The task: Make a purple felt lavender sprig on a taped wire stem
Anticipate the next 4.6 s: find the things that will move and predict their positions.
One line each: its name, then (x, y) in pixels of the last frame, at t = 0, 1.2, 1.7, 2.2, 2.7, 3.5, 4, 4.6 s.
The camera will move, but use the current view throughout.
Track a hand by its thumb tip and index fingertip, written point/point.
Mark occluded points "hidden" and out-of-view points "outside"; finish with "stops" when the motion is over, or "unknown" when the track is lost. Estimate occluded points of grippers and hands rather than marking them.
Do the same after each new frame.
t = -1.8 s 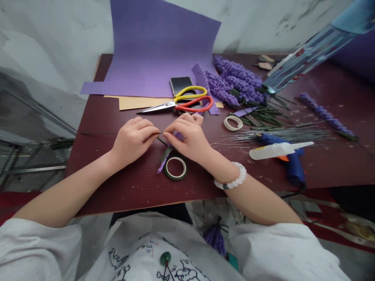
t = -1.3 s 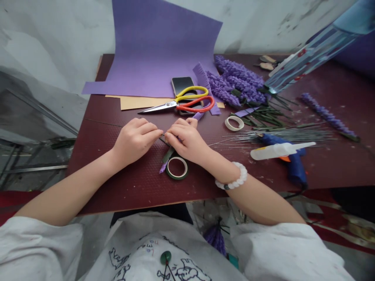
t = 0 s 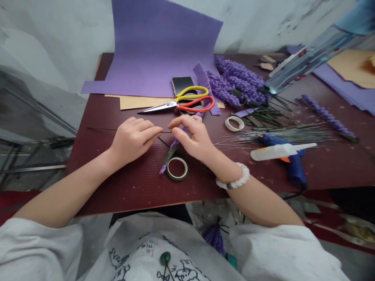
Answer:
fringed purple felt strip: (176, 143) (176, 143) (187, 122) (203, 82) (219, 69) (262, 52) (222, 97) (181, 143)
green taped wire stem: (165, 131) (164, 135) (140, 131) (124, 135) (134, 137) stops
green floral tape roll: (177, 168) (177, 168) (177, 168) (177, 168) (185, 164) (211, 146) stops
red and yellow scissors: (177, 103) (177, 103) (177, 103) (177, 103) (177, 103) (177, 103) (182, 93) (188, 94)
left hand: (159, 134)/(161, 131) (159, 135)/(161, 135) (158, 134)/(159, 133) (161, 142)/(163, 140) (179, 174)/(178, 167) (167, 114)/(163, 105) (169, 93)/(173, 94) (173, 88)/(170, 103)
right hand: (172, 128)/(170, 133) (170, 135)/(170, 147) (198, 123)/(197, 124) (212, 99)/(209, 97) (225, 87)/(222, 91) (257, 73)/(249, 75) unknown

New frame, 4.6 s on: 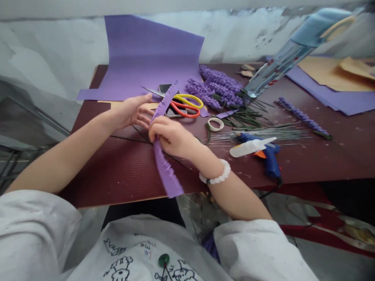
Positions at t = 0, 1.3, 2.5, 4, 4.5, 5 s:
fringed purple felt strip: (156, 140) (133, 140) (131, 140) (128, 141) stops
blue hot glue gun: (267, 150) (269, 150) (263, 150) (185, 170) stops
left hand: (154, 94)/(154, 107) (135, 201)/(142, 186) (133, 192)/(137, 189) stops
right hand: (160, 136)/(156, 144) (261, 156)/(279, 162) (218, 168)/(246, 157) (183, 184)/(185, 167) stops

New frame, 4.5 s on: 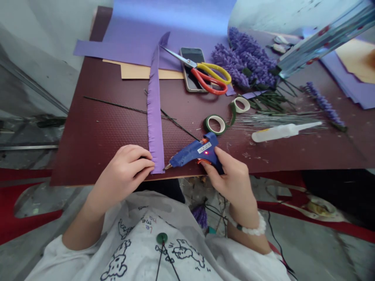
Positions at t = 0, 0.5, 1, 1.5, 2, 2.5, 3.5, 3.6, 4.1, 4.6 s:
blue hot glue gun: (202, 150) (203, 151) (208, 157) (205, 157) (213, 147) (206, 150) (208, 155) (210, 154) (207, 154) (204, 153)
right hand: (203, 163)/(205, 147) (204, 163)/(206, 148) (212, 167)/(215, 152) (216, 167)/(217, 147) (201, 164)/(221, 147) (192, 171)/(211, 147) (216, 175)/(209, 156) (217, 176)/(212, 155) (223, 176)/(202, 159) (222, 186)/(202, 154)

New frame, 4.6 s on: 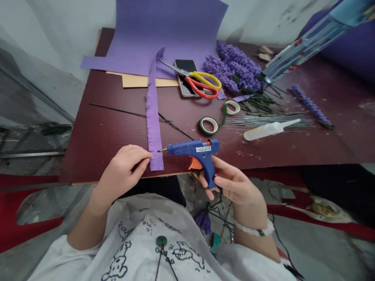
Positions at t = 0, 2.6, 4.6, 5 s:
blue hot glue gun: (199, 151) hidden (299, 140) (299, 140)
left hand: (146, 161)/(153, 159) (150, 171)/(159, 159) (151, 170)/(157, 159) (151, 174)/(157, 160)

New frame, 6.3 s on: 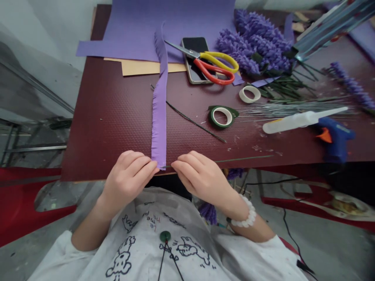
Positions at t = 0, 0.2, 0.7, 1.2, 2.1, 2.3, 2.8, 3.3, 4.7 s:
green taped wire stem: (218, 162) (222, 161) (222, 160) (223, 162) (221, 153) (220, 148) (219, 145) (219, 147) (205, 149)
left hand: (153, 171)/(158, 165) (154, 171)/(158, 168) (159, 176)/(156, 167) (159, 171)/(154, 173) (149, 172)/(155, 166) (152, 178)/(160, 173) (153, 177)/(160, 169) (153, 176)/(161, 167) (156, 165)/(158, 164)
right hand: (178, 168)/(171, 168) (178, 169)/(171, 167) (178, 169)/(170, 166) (177, 170)/(173, 171) (165, 163)/(175, 166) (165, 161)/(175, 164) stops

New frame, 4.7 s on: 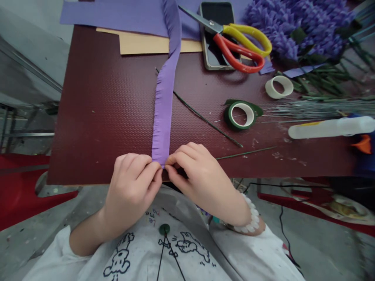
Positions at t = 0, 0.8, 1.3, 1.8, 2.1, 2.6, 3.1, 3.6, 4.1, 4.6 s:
fringed purple felt strip: (165, 87) (168, 87) (168, 84) (169, 83) (168, 82) (167, 81) (168, 79) (169, 77) (166, 77) (166, 77)
green taped wire stem: (219, 158) (229, 171) (227, 165) (221, 157) (220, 152) (219, 155) (218, 150) (218, 146) (214, 150) (216, 149)
left hand: (156, 170)/(159, 169) (157, 170)/(157, 169) (156, 162)/(158, 163) (156, 163)/(159, 162) (158, 159)/(158, 160) (155, 164)/(157, 163) (155, 160)/(155, 158) (155, 155)/(156, 156) (151, 165)/(155, 165) (152, 158)/(153, 158)
right hand: (168, 164)/(169, 170) (166, 162)/(168, 168) (171, 168)/(167, 165) (167, 158)/(165, 162) (170, 166)/(165, 160) (164, 157)/(163, 162) (165, 161)/(161, 158) (168, 159)/(161, 154) (162, 159)/(162, 163) (164, 160)/(160, 161)

